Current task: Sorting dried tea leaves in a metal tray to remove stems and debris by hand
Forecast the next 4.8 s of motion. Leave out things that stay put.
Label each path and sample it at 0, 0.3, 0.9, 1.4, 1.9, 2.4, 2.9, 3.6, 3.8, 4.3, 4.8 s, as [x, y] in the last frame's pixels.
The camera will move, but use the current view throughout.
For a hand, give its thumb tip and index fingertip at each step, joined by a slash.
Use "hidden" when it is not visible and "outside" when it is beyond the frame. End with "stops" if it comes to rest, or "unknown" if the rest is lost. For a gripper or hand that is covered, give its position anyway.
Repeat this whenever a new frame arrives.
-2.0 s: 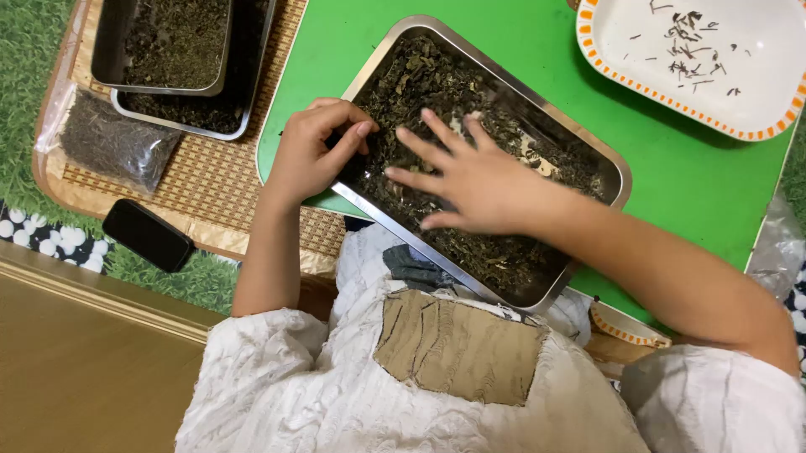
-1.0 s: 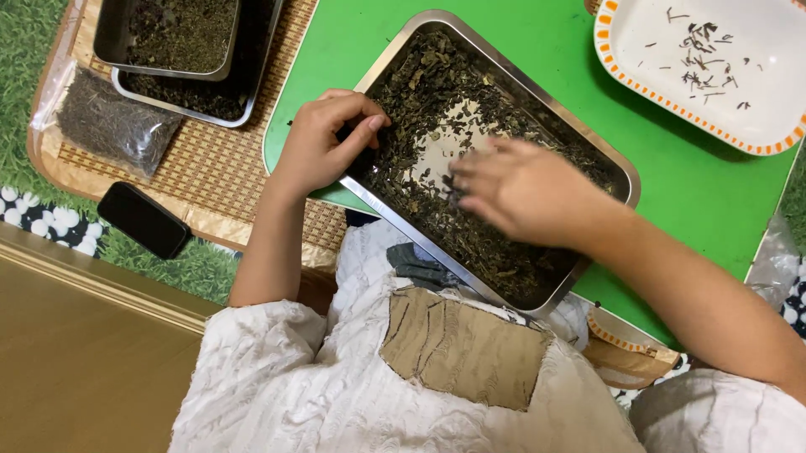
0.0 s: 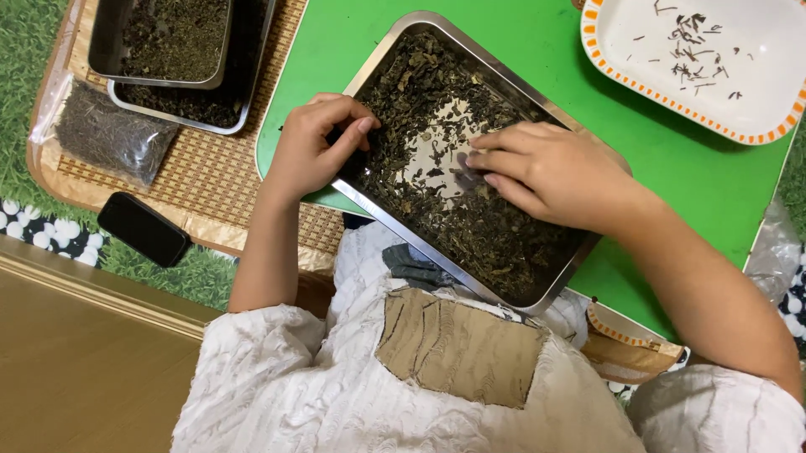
right hand: [489, 181]/[478, 168] [455, 161]/[462, 160] [470, 136]/[485, 145] [679, 50]/[674, 36] [417, 192]/[378, 168] [488, 213]/[456, 170] [471, 186]/[448, 141] [414, 181]/[405, 170] [398, 159]/[389, 158] [388, 148]/[382, 149] [404, 153]/[408, 145]

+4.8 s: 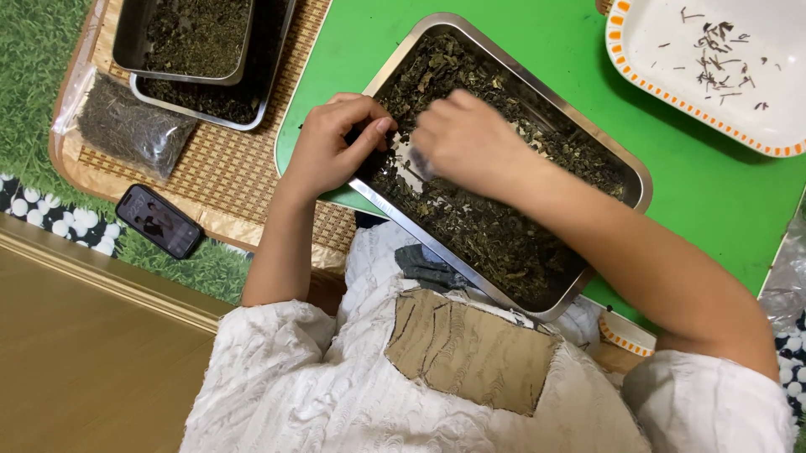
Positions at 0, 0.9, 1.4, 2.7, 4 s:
left hand: [388, 120]/[388, 134] [389, 118]/[391, 129] [390, 122]/[391, 128] [487, 223]/[487, 218] [480, 236]/[469, 240]
right hand: [422, 154]/[425, 146] [577, 122]/[583, 124] [528, 167]/[534, 167] [520, 202]/[516, 209] [490, 237]/[464, 185]

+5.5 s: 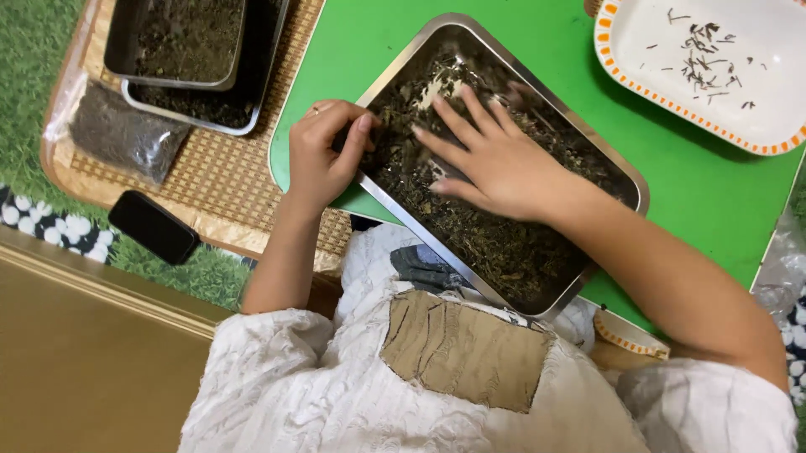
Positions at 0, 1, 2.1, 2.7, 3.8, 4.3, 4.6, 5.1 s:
left hand: [367, 116]/[376, 127] [387, 130]/[388, 136] stops
right hand: [432, 188]/[416, 128] [462, 129]/[464, 134] [567, 78]/[566, 70] [483, 116]/[485, 100] [485, 112]/[489, 125] [536, 109]/[528, 104] [727, 30]/[735, 51] [475, 116]/[439, 95]

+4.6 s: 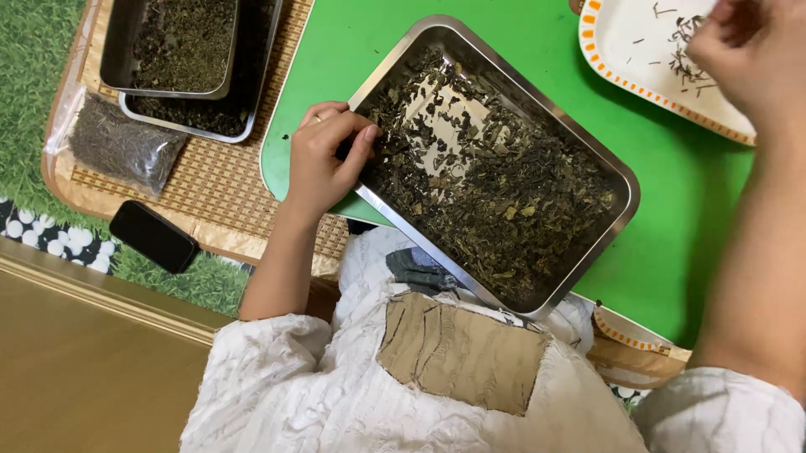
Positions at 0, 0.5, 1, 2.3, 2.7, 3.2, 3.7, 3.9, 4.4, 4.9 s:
dried tea leaves: [486, 174] [484, 178] [482, 176] [479, 178] [478, 178] [473, 176] [475, 178] [474, 179] stops
left hand: [372, 127]/[375, 136] [373, 128]/[375, 138] [373, 128]/[375, 136] [372, 130]/[377, 138] [373, 131]/[376, 138] [310, 105]/[314, 83] [269, 96]/[274, 73] [264, 94]/[271, 69] [264, 103]/[274, 93] [316, 186]/[305, 178]
right hand: [713, 17]/[722, 38] [462, 115]/[425, 95] [487, 109]/[454, 99] [451, 105]/[461, 98] [462, 114]/[467, 102] [635, 61]/[628, 39] [430, 206]/[385, 173] [474, 180]/[441, 164] [444, 160]/[410, 124] [452, 132]/[431, 115]

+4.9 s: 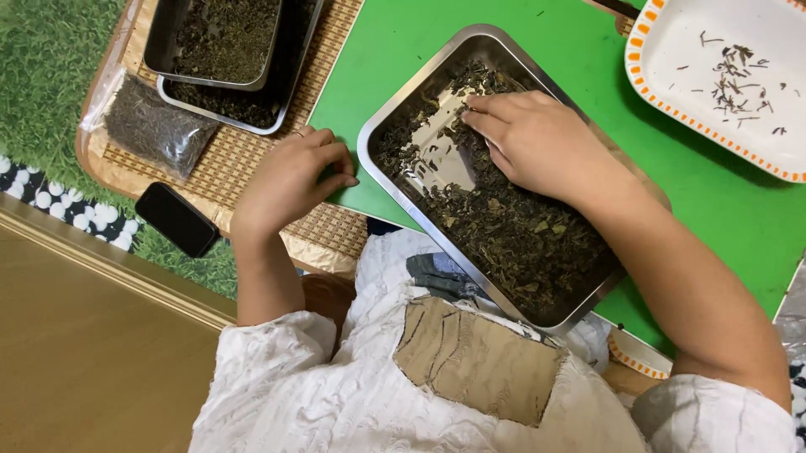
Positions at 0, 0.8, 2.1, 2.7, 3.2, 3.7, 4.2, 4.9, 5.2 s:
dried tea leaves: [506, 189] [510, 191] [514, 193] [535, 201] stops
small tea stem with leaf: hidden hidden hidden [505, 175] [497, 173] [500, 190] [506, 197] [491, 188] hidden
left hand: [350, 185]/[340, 177] [419, 149]/[430, 140] [435, 130]/[444, 116] [500, 179]/[507, 167] [490, 175]/[489, 169] [499, 188]/[496, 186] [502, 194]/[500, 192] [491, 190]/[489, 183] [476, 170]/[470, 123]
right hand: [491, 144]/[472, 125] [486, 136]/[473, 128] [493, 161]/[486, 153] [510, 184]/[509, 150] [507, 185]/[503, 167] [505, 195]/[507, 189] [514, 201]/[521, 199] [493, 188]/[494, 186] [586, 129]/[580, 129]

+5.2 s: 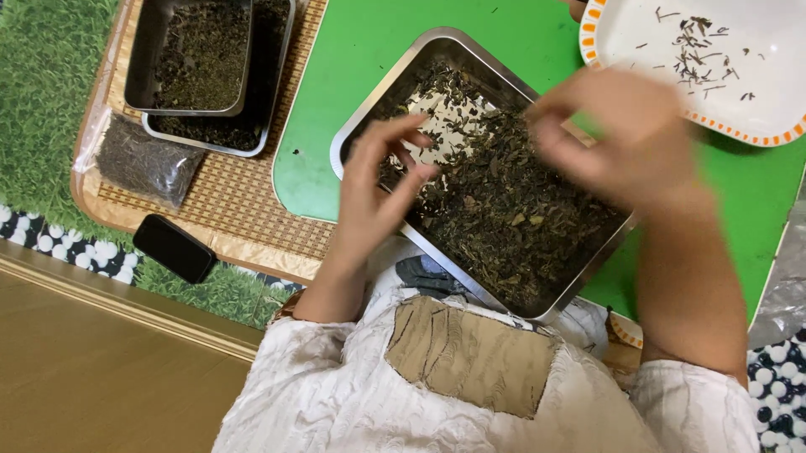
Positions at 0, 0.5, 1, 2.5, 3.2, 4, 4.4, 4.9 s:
dried tea leaves: [489, 184] [489, 184] [471, 184] [466, 185] [471, 185] [467, 183] [470, 182] [476, 183]
left hand: [435, 165]/[424, 121] [396, 139]/[390, 108] [352, 134]/[350, 118] [345, 124]/[346, 121] [344, 121]/[343, 123] [344, 119]/[345, 122] [345, 118]/[345, 121] [345, 119]/[341, 102]
right hand: [540, 114]/[534, 115] [654, 36]/[655, 14] [452, 135]/[419, 117] [411, 142]/[402, 135] [423, 140]/[412, 133] [441, 120]/[431, 112] [429, 135]/[425, 125] [418, 131]/[415, 131]

